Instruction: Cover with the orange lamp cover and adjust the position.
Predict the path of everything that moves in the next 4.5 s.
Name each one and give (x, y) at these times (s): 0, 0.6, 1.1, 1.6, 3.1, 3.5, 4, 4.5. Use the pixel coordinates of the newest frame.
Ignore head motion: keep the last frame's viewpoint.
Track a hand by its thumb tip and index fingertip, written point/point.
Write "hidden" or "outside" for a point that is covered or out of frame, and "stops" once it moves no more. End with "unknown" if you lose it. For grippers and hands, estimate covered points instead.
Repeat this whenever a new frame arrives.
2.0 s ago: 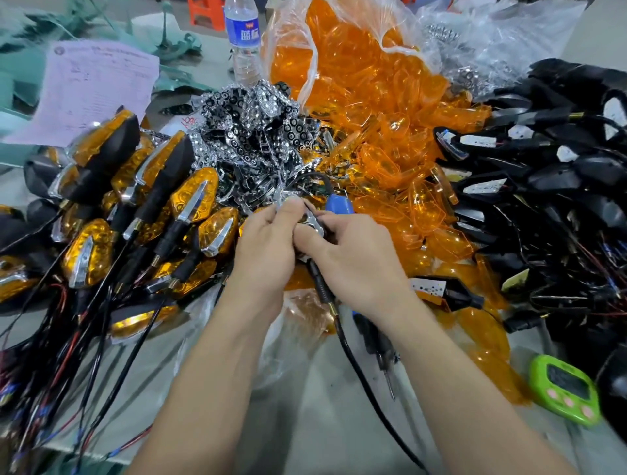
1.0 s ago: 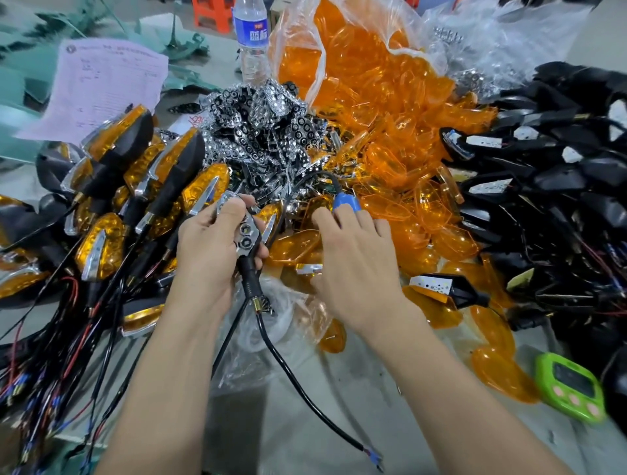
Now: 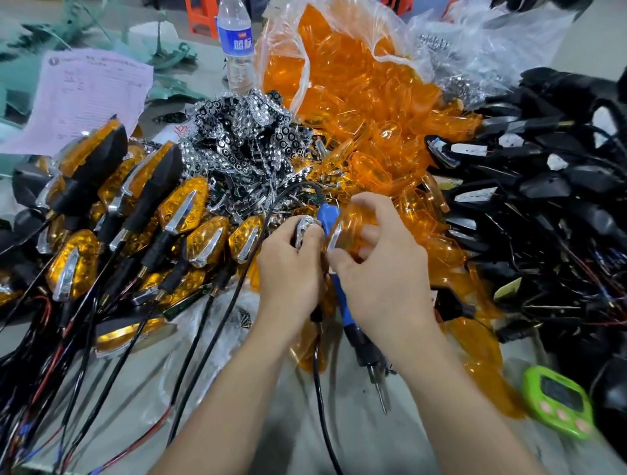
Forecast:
black lamp base with cable: (315, 311) (321, 297) (328, 282) (320, 262) (315, 226) (346, 286) (348, 287) (360, 224)
chrome LED light board: (305, 231) (297, 226) (317, 241) hidden hidden hidden hidden hidden
orange lamp cover with chrome strip: (347, 231) (320, 229) (336, 233) (337, 245) (333, 224) (351, 230) (358, 238) (359, 245)
left hand: (313, 229)/(324, 242) (302, 221)/(317, 239) (293, 215)/(330, 229) (309, 220)/(343, 231) (340, 217)/(353, 214) (351, 216)/(377, 198) (351, 202)/(376, 230) (354, 230)/(347, 171)
right hand: (328, 249)/(342, 197) (324, 240)/(317, 215) (320, 258)/(348, 231) (321, 271)/(336, 233) (339, 256)/(354, 225) (357, 232)/(341, 210) (352, 237)/(349, 211) (363, 242)/(344, 218)

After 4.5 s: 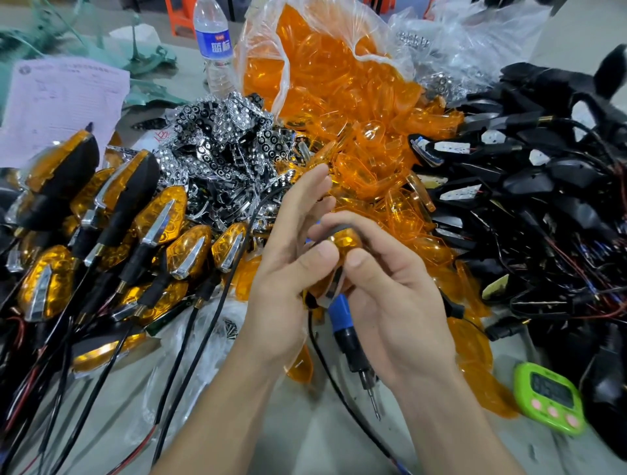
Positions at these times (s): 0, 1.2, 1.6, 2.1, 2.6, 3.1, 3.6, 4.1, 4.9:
black lamp base with cable: (341, 231) (338, 234) (338, 235) (349, 227) (351, 225) (356, 200) (368, 210) (358, 232) (335, 223)
orange lamp cover with chrome strip: (340, 253) (336, 263) (333, 269) (375, 231) (367, 240) (363, 222) (373, 238) (366, 253) (349, 247)
left hand: (334, 237)/(327, 177) (339, 251)/(358, 235) (337, 251)/(362, 230) (351, 261)/(356, 225) (368, 244)/(357, 203) (346, 232)/(314, 174) (357, 226)/(390, 214) (348, 248)/(383, 221) (334, 240)/(358, 206)
right hand: (343, 250)/(324, 225) (334, 260)/(315, 234) (331, 248)/(316, 237) (397, 208)/(380, 198) (374, 240)/(367, 204) (362, 245)/(366, 200) (368, 250)/(365, 212) (349, 260)/(351, 216) (316, 254)/(328, 212)

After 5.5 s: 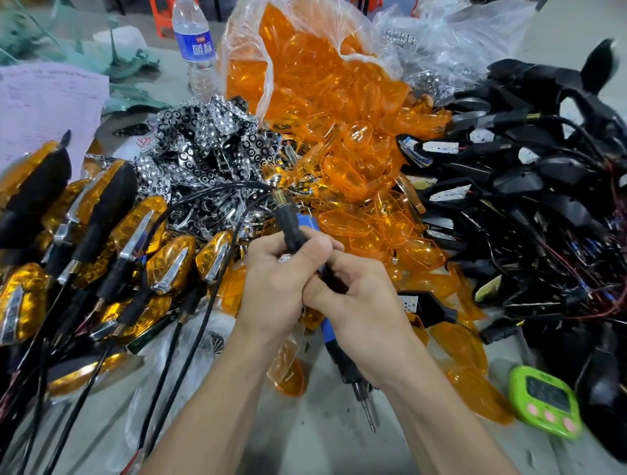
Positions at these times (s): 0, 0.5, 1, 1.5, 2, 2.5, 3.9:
black lamp base with cable: (318, 266) (351, 219) (326, 238) (326, 238) (334, 218) (365, 241) (301, 235)
orange lamp cover with chrome strip: (333, 258) (331, 259) (318, 260) (297, 262) (323, 240) (323, 239) (329, 240)
left hand: (325, 239)/(340, 248) (313, 222)/(324, 201) (341, 263)/(330, 224) (322, 241)/(328, 223) (323, 244)/(317, 213) (312, 248)/(314, 214) (321, 243)/(322, 206)
right hand: (301, 278)/(289, 244) (341, 251)/(328, 225) (345, 248)/(330, 227) (339, 244)/(331, 229) (360, 226)/(349, 219) (377, 222)/(347, 262) (325, 263)/(324, 220)

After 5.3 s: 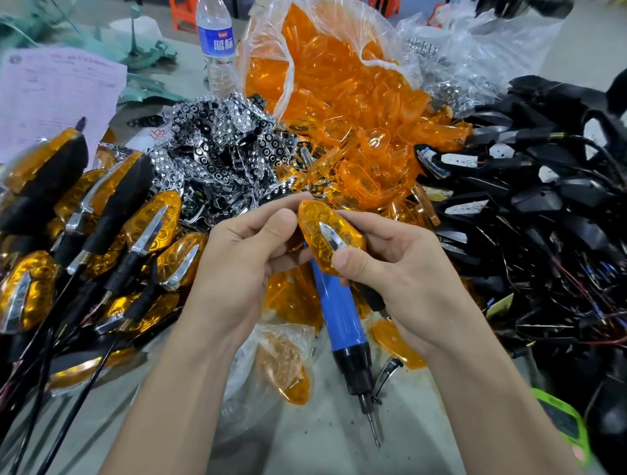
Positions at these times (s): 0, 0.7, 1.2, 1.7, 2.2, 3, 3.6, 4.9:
black lamp base with cable: (364, 289) (341, 243) (335, 253) (327, 261) (334, 299) (315, 244) (317, 242) (300, 237)
orange lamp cover with chrome strip: (328, 235) (317, 257) (316, 246) (297, 265) (336, 259) (322, 225) (314, 217) (318, 232)
left hand: (290, 207)/(311, 197) (308, 208)/(348, 208) (295, 210)/(342, 232) (288, 220)/(327, 230) (316, 219)/(348, 227) (315, 226)/(312, 200) (307, 233)/(318, 217) (313, 245)/(332, 216)
right hand: (333, 255)/(331, 216) (312, 249)/(304, 228) (304, 254)/(291, 250) (301, 273)/(280, 238) (340, 246)/(319, 230) (312, 263)/(313, 216) (306, 265)/(312, 222) (313, 262)/(299, 237)

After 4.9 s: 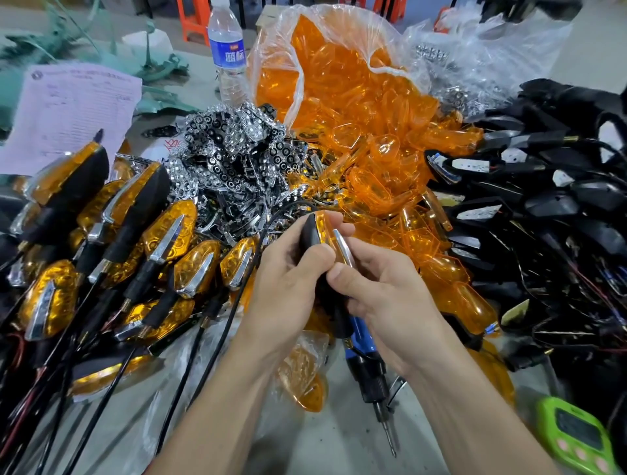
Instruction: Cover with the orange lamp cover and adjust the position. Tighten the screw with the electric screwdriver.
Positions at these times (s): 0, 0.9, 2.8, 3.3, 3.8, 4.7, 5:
black lamp base with cable: (313, 245) (335, 295) (331, 322) (299, 262) (226, 278) (204, 285) (201, 277)
orange lamp cover with chrome strip: (331, 240) (315, 249) (331, 282) (304, 221) (243, 271) hidden hidden
left hand: (326, 253)/(345, 224) (308, 221)/(335, 217) (317, 222)/(326, 243) unknown
right hand: (326, 270)/(312, 246) (320, 266)/(308, 224) (308, 235)/(292, 237) (313, 215)/(288, 210) (276, 264)/(257, 281) (250, 341)/(241, 350) (254, 352)/(242, 354)

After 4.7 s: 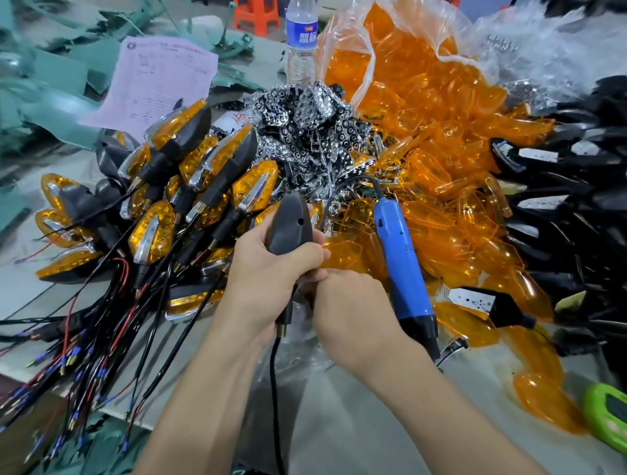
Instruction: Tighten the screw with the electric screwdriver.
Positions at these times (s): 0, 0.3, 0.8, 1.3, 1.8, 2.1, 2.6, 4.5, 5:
black lamp base with cable: (290, 230) (288, 224) (308, 224) (279, 224) (287, 233) (304, 233) (327, 238) (335, 255) (341, 256)
small metal screw: hidden hidden hidden hidden (331, 258) (347, 235) (346, 235) hidden hidden
left hand: (324, 254)/(318, 217) (315, 247)/(316, 218) (332, 248)/(339, 225) (308, 241)/(313, 223) (315, 253)/(314, 243) (330, 257)/(323, 250) (352, 264)/(347, 257) (357, 282)/(352, 288) (366, 277)/(365, 281)
right hand: (316, 291)/(310, 296) (318, 302)/(306, 302) (327, 329)/(324, 322) (303, 302)/(302, 308) (336, 262)/(334, 268) (348, 248)/(350, 237) (347, 235)/(349, 226) unknown

